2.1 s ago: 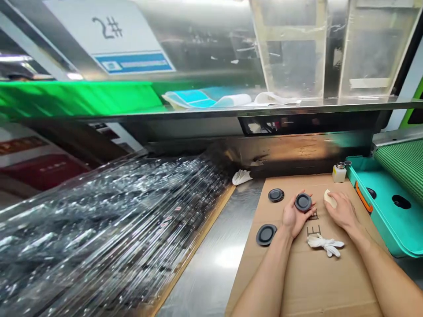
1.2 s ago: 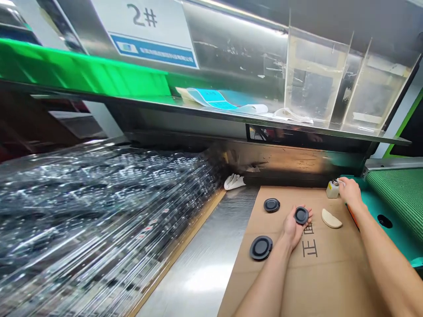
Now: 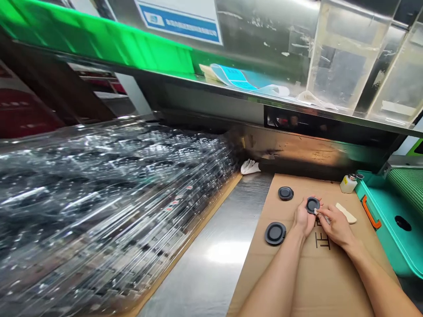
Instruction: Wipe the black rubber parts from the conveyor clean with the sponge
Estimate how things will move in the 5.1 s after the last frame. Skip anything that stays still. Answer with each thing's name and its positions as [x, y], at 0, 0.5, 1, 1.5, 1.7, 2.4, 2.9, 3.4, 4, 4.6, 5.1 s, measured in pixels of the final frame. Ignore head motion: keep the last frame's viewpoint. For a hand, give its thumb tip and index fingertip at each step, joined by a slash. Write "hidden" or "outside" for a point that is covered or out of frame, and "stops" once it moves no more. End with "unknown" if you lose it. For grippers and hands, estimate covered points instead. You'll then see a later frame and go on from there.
white cloth glove: [317, 212] [317, 210] [315, 214] [313, 215] [318, 210] [320, 212] [324, 211] [317, 215] [325, 209] [320, 215] [323, 216]
left hand: [307, 197]/[314, 195] [307, 199]/[314, 198] [307, 199]/[314, 199] [309, 200]/[316, 200] [310, 201]/[318, 199] [314, 203]/[322, 202] [313, 203]/[320, 200] [310, 203]/[317, 198] [310, 202]/[317, 198] stops
right hand: [319, 216]/[314, 213] [320, 216]/[315, 213] [320, 216]/[315, 214] [318, 217]/[314, 216] [319, 214]/[315, 215] [323, 213]/[320, 214] [327, 213]/[324, 214] [321, 218]/[318, 219] [330, 210]/[327, 212] [323, 216]/[321, 217] [324, 218]/[322, 219]

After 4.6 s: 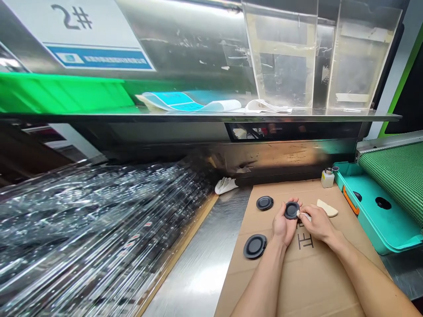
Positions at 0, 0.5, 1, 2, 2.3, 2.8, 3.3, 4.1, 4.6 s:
cream half-round sponge: [327, 208] [327, 208] [327, 208] [327, 208] [327, 208] [327, 208] [327, 208] [292, 217] [303, 215]
white cloth glove: [300, 214] [304, 214] [299, 217] [295, 215] [298, 212] [300, 209] [314, 241] stops
right hand: [303, 214]/[300, 216] [305, 216]/[303, 218] [301, 216]/[300, 218] [298, 216]/[296, 216] [298, 216]/[296, 217] [302, 212]/[300, 213] [304, 224]/[305, 228] [297, 218]/[293, 211] [302, 226]/[299, 206]

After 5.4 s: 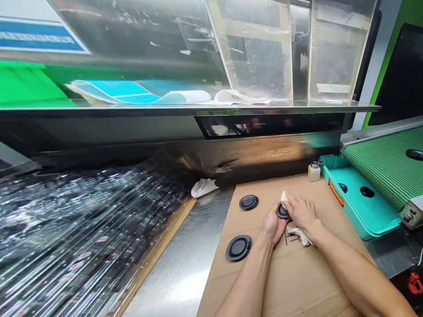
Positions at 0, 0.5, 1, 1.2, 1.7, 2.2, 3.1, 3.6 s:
cream half-round sponge: [285, 199] [283, 205] [302, 195] [306, 200] [286, 216] [302, 210] stops
white cloth glove: [299, 234] [299, 234] [299, 234] [299, 234] [299, 234] [299, 234] [283, 212] [283, 215]
left hand: [278, 203]/[287, 201] [277, 204]/[286, 199] [274, 203]/[284, 200] [272, 203]/[281, 198] [273, 202]/[281, 199] [270, 201]/[278, 197] [277, 200]/[283, 202] [275, 201]/[281, 199]
right hand: [284, 207]/[285, 197] [283, 209]/[285, 198] [299, 197]/[302, 190] [305, 199]/[308, 197] [289, 213]/[285, 211] [297, 212]/[301, 208] [288, 213]/[287, 214] [287, 219]/[289, 224]

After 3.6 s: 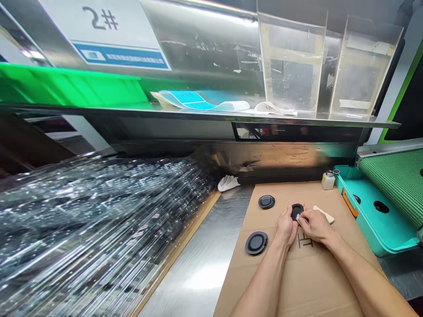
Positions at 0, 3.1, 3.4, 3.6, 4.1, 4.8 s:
cream half-round sponge: [325, 215] hidden hidden [320, 211] [299, 198] [301, 215]
white cloth glove: [299, 217] [318, 264] stops
left hand: [292, 203]/[297, 202] [287, 200]/[294, 193] [286, 202]/[292, 199] [285, 201]/[293, 197] [289, 201]/[298, 197] [290, 203]/[299, 200]

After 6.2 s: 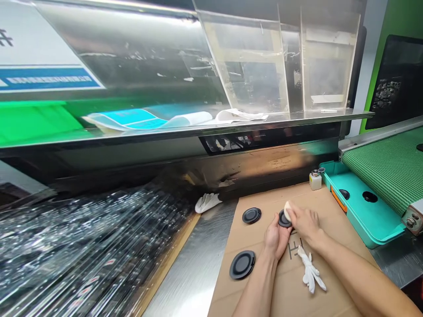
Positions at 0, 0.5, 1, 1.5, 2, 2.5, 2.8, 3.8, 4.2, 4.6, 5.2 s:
cream half-round sponge: [288, 210] [283, 223] [294, 221] [298, 220] [290, 222] [298, 221] [298, 221] [292, 214] [302, 213] [309, 215] [309, 215]
white cloth glove: [310, 271] [310, 271] [310, 271] [310, 271] [310, 271] [310, 271] [310, 271] [310, 271] [310, 271] [304, 250] [291, 215]
left hand: [279, 214]/[287, 206] [279, 214]/[288, 206] [284, 211]/[291, 209] [284, 213]/[291, 211] [284, 213]/[290, 211] [285, 212]/[292, 211] [282, 214]/[289, 211] [280, 216]/[288, 208] [274, 215]/[279, 208] [272, 214]/[276, 207] [279, 214]/[286, 207]
right hand: [289, 212]/[290, 204] [286, 217]/[286, 205] [293, 216]/[290, 215] [295, 217]/[293, 216] [292, 215]/[288, 213] [296, 217]/[295, 216] [295, 217]/[294, 216] [289, 217]/[289, 209] [302, 209]/[307, 205] [299, 233]/[299, 236] [295, 219]/[293, 215]

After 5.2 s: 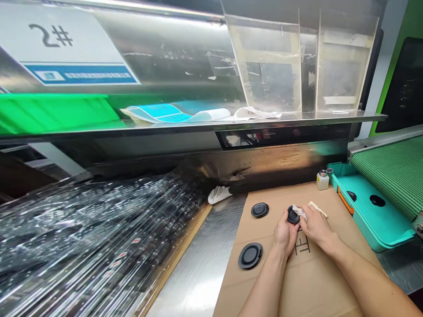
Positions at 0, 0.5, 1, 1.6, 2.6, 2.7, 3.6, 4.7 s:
small black rubber disc: [293, 215] [294, 213] [297, 216] [289, 215] [287, 213] [288, 215] [288, 214] [284, 209]
cream half-round sponge: [318, 209] [318, 209] [318, 209] [318, 209] [314, 210] [311, 208] [311, 208] [302, 210]
white cloth glove: [299, 211] [294, 231] [302, 205] [295, 228] [308, 259] stops
left hand: [287, 209]/[294, 203] [290, 211]/[298, 205] [295, 210]/[299, 205] [285, 212]/[293, 204] [278, 210]/[286, 204] [280, 210]/[287, 204] [282, 211]/[289, 202] [290, 208]/[284, 200]
right hand: [302, 216]/[299, 211] [295, 221]/[293, 222] [302, 209]/[300, 208] [295, 221]/[292, 223] [311, 212]/[311, 206] [308, 212]/[307, 208] [307, 212]/[308, 210] [305, 212]/[304, 204]

